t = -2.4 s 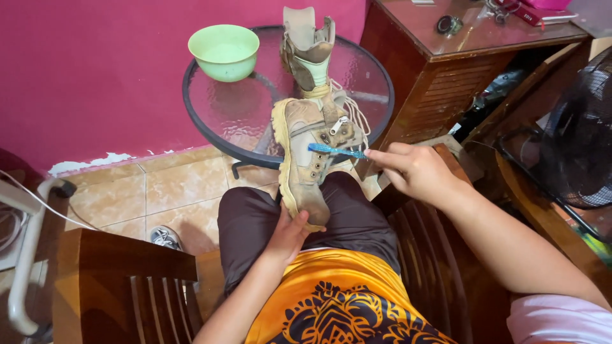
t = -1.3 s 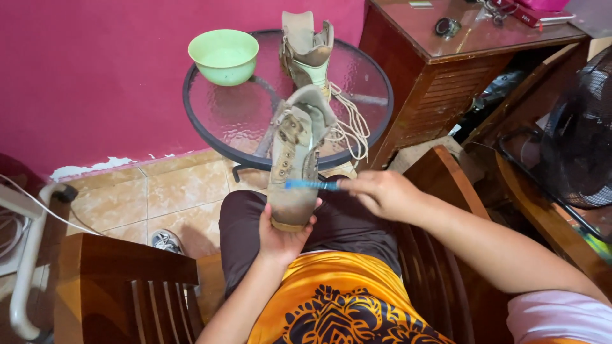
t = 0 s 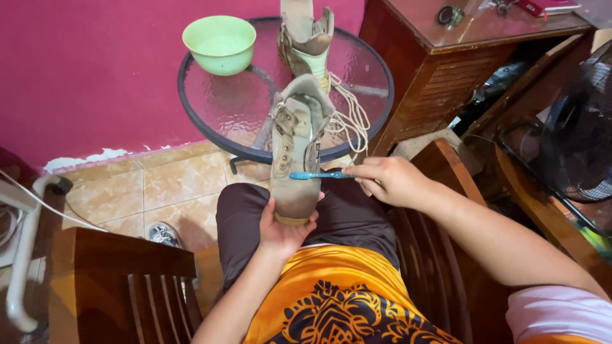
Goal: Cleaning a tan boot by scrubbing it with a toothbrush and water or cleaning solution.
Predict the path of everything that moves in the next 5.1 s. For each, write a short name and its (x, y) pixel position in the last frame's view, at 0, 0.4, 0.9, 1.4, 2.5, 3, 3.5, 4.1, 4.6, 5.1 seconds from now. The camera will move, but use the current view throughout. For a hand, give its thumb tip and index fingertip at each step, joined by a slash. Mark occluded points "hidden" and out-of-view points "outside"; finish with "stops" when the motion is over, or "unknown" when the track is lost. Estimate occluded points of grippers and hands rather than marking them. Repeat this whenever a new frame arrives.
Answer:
tan boot with side zipper: (297, 151) (301, 151) (297, 148) (302, 149) (299, 148) (297, 148) (295, 147) (298, 148) (313, 153) (324, 158)
blue toothbrush: (325, 175) (329, 177) (327, 188) (323, 188) (322, 195) (327, 200) (327, 186) (328, 182) (318, 201) (331, 164)
left hand: (270, 197)/(298, 190) (269, 197)/(302, 190) (262, 194)/(304, 187) (273, 194)/(307, 190) (272, 195)/(302, 189) (270, 195)/(303, 187) (268, 193)/(301, 185) (270, 194)/(300, 189) (286, 201)/(310, 198) (307, 208)/(298, 188)
right hand: (358, 178)/(347, 174) (361, 179)/(346, 176) (355, 190)/(340, 184) (348, 191)/(342, 196) (348, 193)/(348, 200) (351, 193)/(348, 199) (350, 185)/(346, 188) (354, 184)/(350, 185) (345, 200)/(340, 194) (371, 172)/(354, 166)

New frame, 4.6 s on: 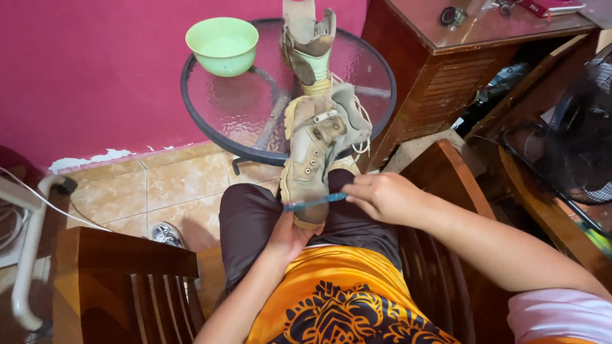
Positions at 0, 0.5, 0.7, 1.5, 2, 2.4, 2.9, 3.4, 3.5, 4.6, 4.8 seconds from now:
tan boot with side zipper: (316, 153) (326, 158) (330, 161) (321, 159) stops
blue toothbrush: (320, 201) (334, 164) (326, 178) (334, 166) (341, 173) (337, 165) (349, 110) (330, 128) (346, 94) (369, 129) (368, 112)
left hand: (288, 201)/(312, 198) (309, 208)/(301, 188) (317, 210)/(299, 189) (322, 214)/(294, 185) (331, 223)/(295, 194) (329, 221)/(294, 187) (329, 221)/(291, 182) (332, 226)/(294, 186) (331, 225)/(294, 186) (327, 225)/(301, 185) (324, 224)/(301, 187)
right hand: (348, 199)/(343, 194) (374, 172)/(357, 166) (366, 194)/(349, 185) (374, 179)/(355, 173) (385, 181)/(366, 175) (380, 174)/(359, 166) (387, 123)/(375, 113) (368, 131)/(358, 128) (376, 110)/(365, 107) (407, 134)/(388, 129) (413, 125)/(391, 115)

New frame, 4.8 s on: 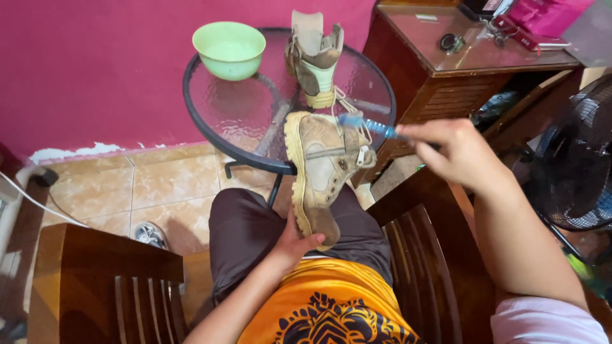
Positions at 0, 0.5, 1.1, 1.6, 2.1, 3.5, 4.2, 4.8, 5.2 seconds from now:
tan boot with side zipper: (322, 172) (308, 168) (304, 166) (309, 167) (309, 166) (313, 167) (317, 169) (319, 166) (321, 165)
blue toothbrush: (374, 127) (343, 150) (323, 178) (321, 192) (334, 156) (327, 193) (348, 164) (334, 194) (338, 186)
left hand: (322, 236)/(300, 197) (322, 228)/(291, 193) (310, 223)/(299, 198) (305, 221)/(307, 203) (307, 220)/(307, 199) (314, 225)/(298, 196) (317, 227)/(297, 197) stops
right hand: (418, 142)/(397, 131) (388, 160)/(367, 154) (360, 184)/(342, 181) (361, 192)/(344, 192) (372, 168)/(356, 163) (363, 204)/(349, 198) (384, 181)/(369, 174) (368, 201)/(357, 198) (373, 197)/(360, 192)

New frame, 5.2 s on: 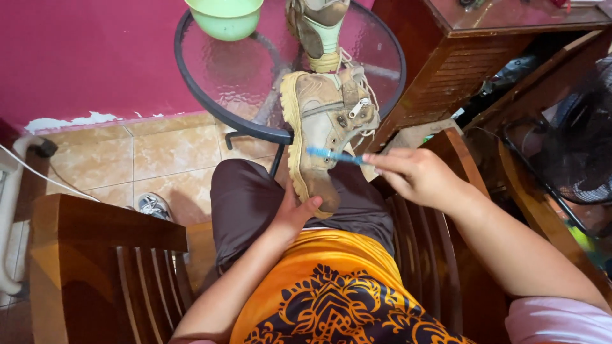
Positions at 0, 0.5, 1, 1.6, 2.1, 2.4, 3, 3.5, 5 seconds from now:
tan boot with side zipper: (322, 134) (326, 135) (318, 135) (309, 134) (310, 136) (310, 135) (305, 134) (309, 125) (291, 112)
blue toothbrush: (340, 157) (345, 130) (334, 158) (343, 135) (337, 139) (383, 99) (342, 146) (355, 131) (320, 162)
left hand: (320, 195)/(296, 165) (328, 200)/(293, 167) (314, 197)/(295, 166) (295, 193)/(304, 185) (304, 195)/(311, 176) (303, 195)/(310, 177) (267, 181)/(304, 178) (278, 170)/(302, 164) (280, 171)/(254, 147)
right hand: (377, 169)/(364, 163) (385, 149)/(374, 144) (368, 172)/(356, 165) (382, 152)/(368, 142) (383, 155)/(364, 146) (405, 133)/(394, 116) (379, 153)/(366, 148) (380, 141)/(372, 132) (348, 165)/(338, 158)

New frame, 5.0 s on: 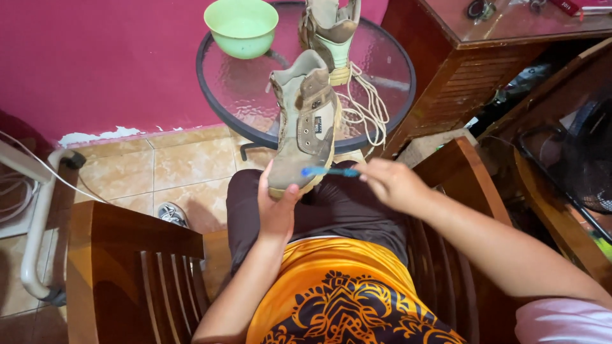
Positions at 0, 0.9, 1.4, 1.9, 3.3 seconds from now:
blue toothbrush: (335, 172) (336, 173) (330, 175) (335, 166) (338, 154)
left hand: (295, 182)/(270, 158) (268, 177)/(271, 162) (277, 180)/(272, 163) stops
right hand: (362, 176)/(352, 169) (373, 175)/(358, 170) (369, 178)/(352, 172) (376, 177)/(358, 166) (380, 167)/(361, 154)

